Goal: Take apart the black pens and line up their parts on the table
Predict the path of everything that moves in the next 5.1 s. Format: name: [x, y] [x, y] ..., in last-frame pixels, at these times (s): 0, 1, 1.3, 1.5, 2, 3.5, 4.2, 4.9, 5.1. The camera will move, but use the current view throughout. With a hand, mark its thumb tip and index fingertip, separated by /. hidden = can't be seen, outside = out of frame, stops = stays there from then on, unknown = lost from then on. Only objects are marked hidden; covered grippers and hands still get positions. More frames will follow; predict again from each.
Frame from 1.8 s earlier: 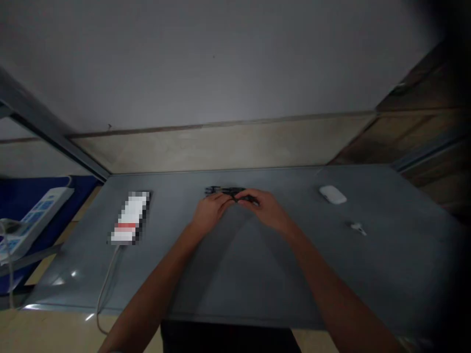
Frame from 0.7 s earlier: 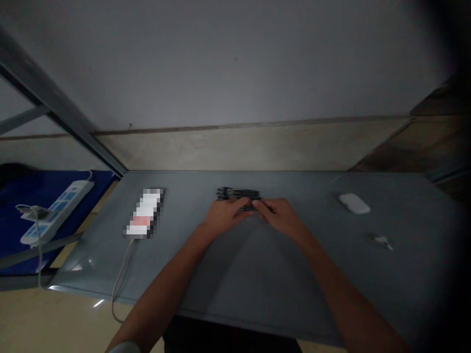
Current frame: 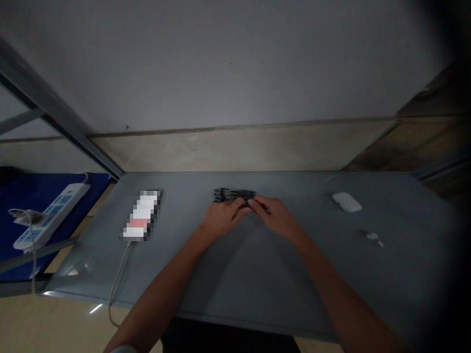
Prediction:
left hand: [248, 209]/[243, 205] [144, 231]/[141, 226] [138, 238]/[126, 227] [147, 232]/[138, 221] [144, 234]/[135, 219] [154, 216]/[137, 205] [153, 216]/[139, 203] [153, 216]/[137, 203] [153, 216]/[135, 203]
right hand: [249, 201]/[254, 213] [247, 215]/[253, 217] [250, 214]/[256, 215] [249, 207]/[257, 210] unknown

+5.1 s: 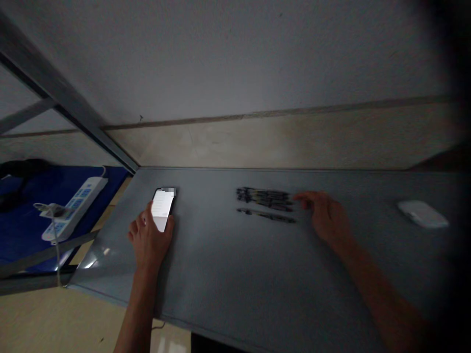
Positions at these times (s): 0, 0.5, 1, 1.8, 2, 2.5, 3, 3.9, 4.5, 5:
left hand: [169, 216]/[150, 202] [168, 218]/[154, 201] [169, 219]/[155, 199] [164, 226]/[158, 212] [164, 225]/[155, 215] [163, 224]/[141, 219] [193, 227]/[187, 214] [261, 218]/[262, 210] [259, 216]/[259, 213] [258, 215]/[258, 215]
right hand: [317, 190]/[294, 199] [315, 190]/[293, 199] [316, 190]/[293, 199] [316, 190]/[293, 199] [315, 190]/[292, 199] [317, 190]/[292, 199] [281, 210]/[284, 211] unknown

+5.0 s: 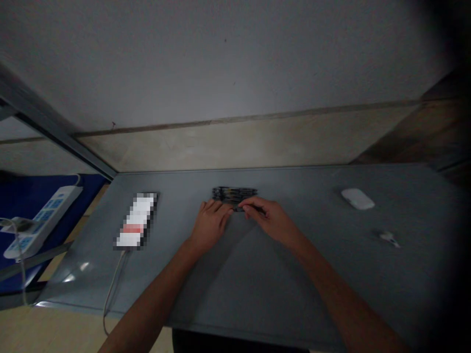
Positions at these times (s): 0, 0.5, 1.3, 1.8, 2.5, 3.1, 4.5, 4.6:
black pen: [235, 209] [235, 208] [234, 211] [233, 206] [213, 208] [213, 209] [207, 211] [206, 211]
black pen grip section: hidden hidden hidden [258, 208] [279, 193] [278, 199] [273, 196] [273, 196]
left hand: [230, 210]/[231, 210] [232, 212]/[234, 209] [231, 214]/[229, 213] [228, 210]/[225, 211] [221, 202]/[219, 207] [224, 205]/[217, 210] [221, 201]/[219, 216] [219, 199]/[219, 215]
right hand: [245, 206]/[241, 210] [241, 210]/[238, 205] [240, 213]/[236, 211] [243, 210]/[239, 204] [269, 185]/[280, 202] [264, 187]/[264, 205] [251, 197]/[258, 215] [250, 198]/[256, 214]

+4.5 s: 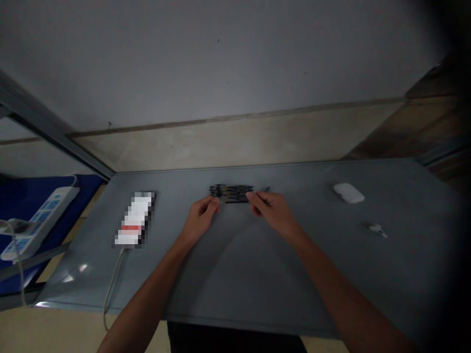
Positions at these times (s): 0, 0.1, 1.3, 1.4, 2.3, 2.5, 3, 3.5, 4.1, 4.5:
black pen: [204, 208] [202, 208] [202, 207] [201, 208] [219, 212] [220, 214] [215, 208] stops
black pen grip section: [265, 191] [265, 191] [265, 191] [265, 191] [265, 191] [265, 191] [263, 196] [267, 192] [259, 189] [255, 191]
thin pen ink refill: [235, 202] [233, 200] [233, 199] [234, 199] [232, 207] [232, 209] [226, 202] stops
left hand: [217, 198]/[215, 212] [215, 196]/[215, 212] [215, 194]/[216, 210] [216, 195]/[216, 210] [227, 210]/[230, 210] [228, 210]/[229, 212] [222, 203]/[223, 205] stops
right hand: [246, 193]/[253, 210] [245, 195]/[251, 209] [246, 195]/[245, 202] [246, 195]/[244, 200] [239, 203]/[245, 216] [235, 208]/[243, 220] [263, 191]/[265, 185] [262, 189]/[262, 184] [252, 189]/[252, 186] [251, 191]/[252, 187]

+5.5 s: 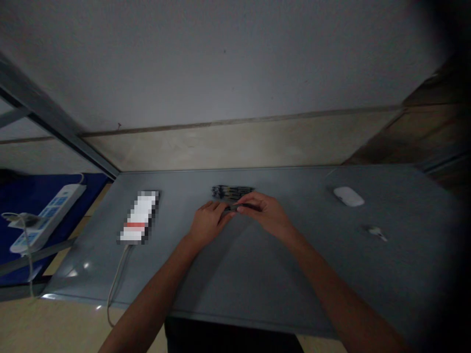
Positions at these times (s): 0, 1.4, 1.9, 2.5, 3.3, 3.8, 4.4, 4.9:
black pen: [230, 210] [237, 212] [234, 212] [237, 212] [193, 195] [194, 200] stops
black pen: hidden hidden hidden [236, 199] [235, 199] [236, 204] [233, 207] [233, 209]
left hand: [233, 212]/[229, 208] [236, 217]/[233, 214] [235, 216]/[230, 215] [237, 218]/[232, 215] [196, 195]/[193, 190] [232, 212]/[233, 204] [229, 211]/[229, 206] [231, 213]/[230, 210]
right hand: [238, 207]/[239, 203] [238, 208]/[246, 222] [237, 210]/[242, 218] [238, 205]/[247, 220] [246, 205]/[244, 203] [243, 208]/[240, 208] [240, 209]/[233, 203] [238, 212]/[238, 217]

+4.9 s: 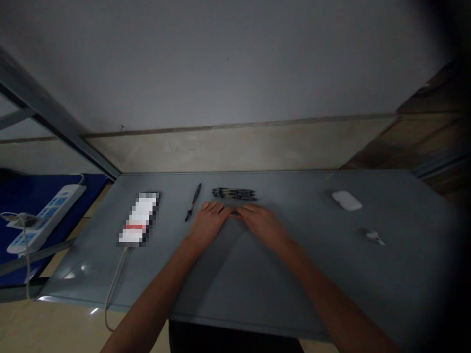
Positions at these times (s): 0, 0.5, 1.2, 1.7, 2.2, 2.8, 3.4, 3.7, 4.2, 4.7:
black pen: [233, 212] [233, 211] [234, 211] [233, 210] [234, 211] [234, 207] [218, 209] [218, 212] [222, 215] [211, 211]
black pen grip section: hidden hidden hidden hidden hidden [257, 204] [273, 190] [269, 198] [258, 191] [258, 191]
thin pen ink refill: hidden hidden hidden hidden hidden hidden [232, 199] [230, 203] [236, 210] [237, 205]
left hand: [231, 216]/[230, 213] [231, 214]/[231, 211] [227, 214]/[232, 210] [232, 213]/[232, 205] [228, 213]/[231, 211] [231, 211]/[232, 210] [223, 205]/[224, 207] [224, 206]/[223, 209] [232, 212]/[228, 214] [221, 202]/[218, 216]
right hand: [238, 215]/[238, 220] [239, 213]/[237, 213] [237, 212]/[236, 209] [237, 212]/[235, 204] [236, 212]/[235, 208] [245, 203]/[241, 204] [268, 190]/[263, 188] [263, 195]/[260, 187] [246, 198]/[247, 218] [246, 202]/[247, 211]

